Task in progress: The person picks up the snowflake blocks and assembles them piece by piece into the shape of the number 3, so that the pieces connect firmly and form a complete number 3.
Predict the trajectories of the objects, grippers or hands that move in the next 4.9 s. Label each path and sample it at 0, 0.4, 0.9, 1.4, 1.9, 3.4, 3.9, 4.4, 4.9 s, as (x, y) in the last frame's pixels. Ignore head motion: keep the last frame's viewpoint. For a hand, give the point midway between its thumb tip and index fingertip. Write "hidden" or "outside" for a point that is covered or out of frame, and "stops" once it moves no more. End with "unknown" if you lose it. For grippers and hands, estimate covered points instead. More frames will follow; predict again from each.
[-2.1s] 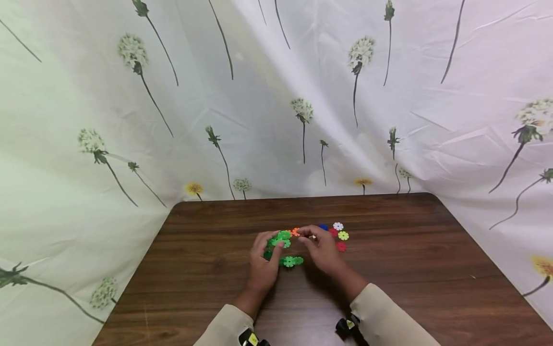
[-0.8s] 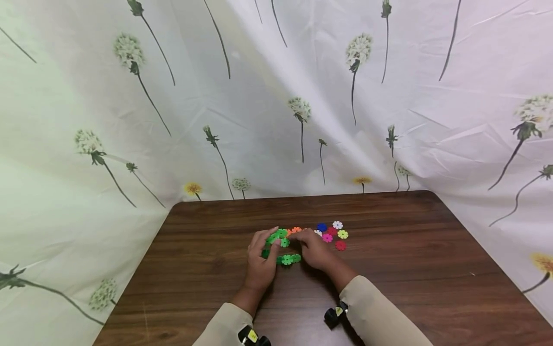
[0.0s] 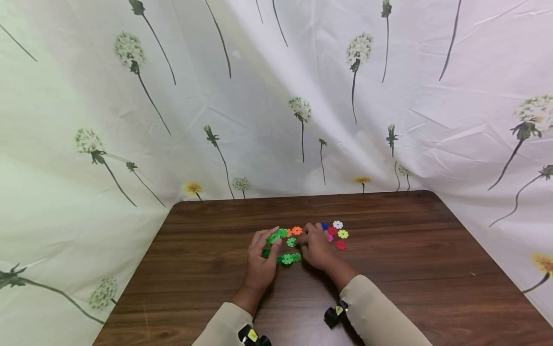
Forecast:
green snowflake block: (291, 242) (293, 242) (299, 243) (301, 238) (297, 235) (288, 233) stops
right hand: (287, 243) (282, 245) (286, 242) (284, 236) (281, 233) (276, 231) (276, 230) (299, 224) (319, 226)

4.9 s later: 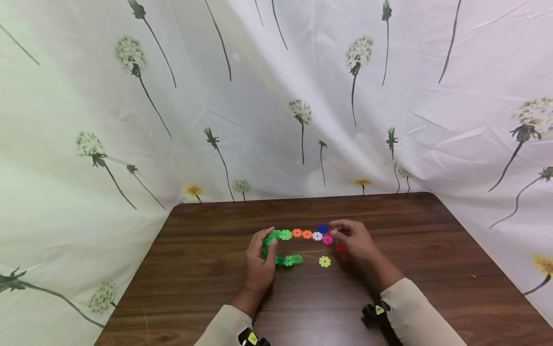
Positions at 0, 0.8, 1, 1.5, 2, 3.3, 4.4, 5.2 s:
green snowflake block assembly: (270, 241) (269, 242) (269, 242) (269, 242) (269, 243) (272, 243) (278, 247) (279, 248)
green snowflake block: (286, 235) (286, 235) (286, 235) (286, 235) (285, 236) (288, 237) (295, 240) (296, 242)
yellow snowflake block: (343, 236) (343, 236) (341, 236) (343, 235) (344, 236) (309, 236) (306, 240) (306, 241)
left hand: (265, 234) (264, 234) (264, 234) (264, 234) (264, 235) (267, 236) (274, 239) (275, 241)
right hand: (320, 228) (329, 230) (333, 233) (333, 235) (334, 235) (300, 240) (297, 243) (297, 245)

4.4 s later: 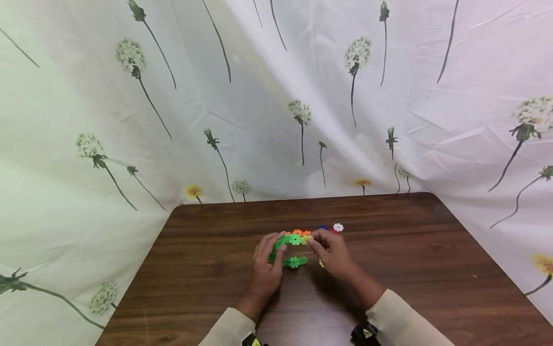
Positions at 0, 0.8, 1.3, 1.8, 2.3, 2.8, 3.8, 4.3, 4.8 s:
yellow snowflake block: (321, 262) (321, 262) (321, 262) (321, 262) (321, 262) (321, 262) (323, 261) (322, 251) (319, 240)
right hand: (298, 242) (297, 245) (297, 246) (297, 247) (297, 246) (304, 244) (310, 263) (307, 251) (307, 237)

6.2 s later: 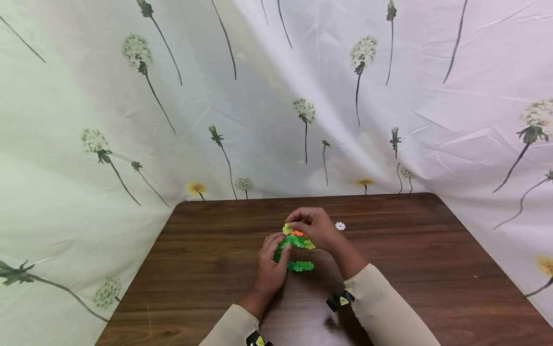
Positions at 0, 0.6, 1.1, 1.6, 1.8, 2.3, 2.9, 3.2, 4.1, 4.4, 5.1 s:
yellow snowflake block: (310, 244) (310, 247) (310, 252) (308, 254) (307, 254) (307, 255) (307, 256) (307, 257) (305, 249) (306, 244) (308, 234)
right hand: (277, 224) (276, 226) (275, 229) (275, 231) (276, 230) (276, 231) (276, 234) (275, 234) (280, 239) (281, 239) (302, 218)

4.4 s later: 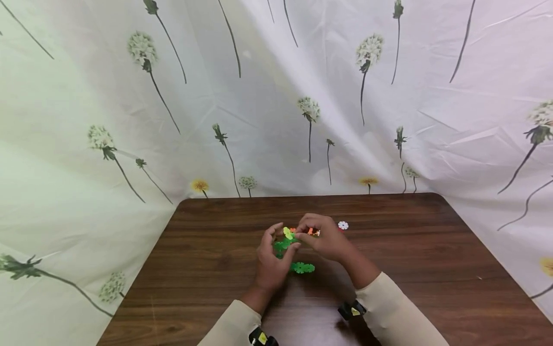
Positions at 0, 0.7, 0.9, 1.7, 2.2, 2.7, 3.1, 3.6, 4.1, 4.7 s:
yellow snowflake block: (308, 243) (311, 233) (307, 233) stops
white snowflake block: hidden (323, 233) (323, 233) (323, 233) (322, 234) (322, 234) (324, 235) (321, 226) (313, 215) (295, 213)
left hand: (280, 234) (277, 228) stops
right hand: (283, 238) (305, 218) (307, 219) (309, 226) (309, 230) (308, 233) (310, 234) (308, 224) (303, 214) (286, 212)

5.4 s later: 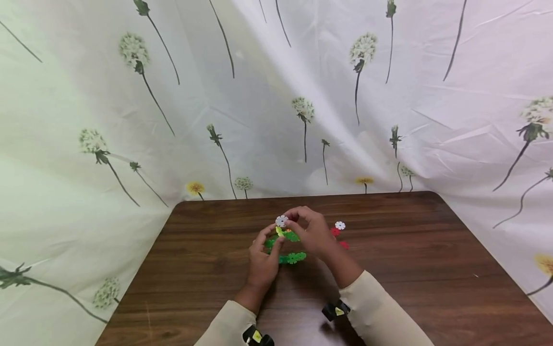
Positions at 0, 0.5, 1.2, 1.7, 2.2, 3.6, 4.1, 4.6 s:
white snowflake block: (282, 221) (277, 226) (274, 230) (276, 230) (276, 228) stops
right hand: (273, 220) (268, 225) (264, 227) (266, 227) (278, 217) (326, 228) (317, 236) (316, 239)

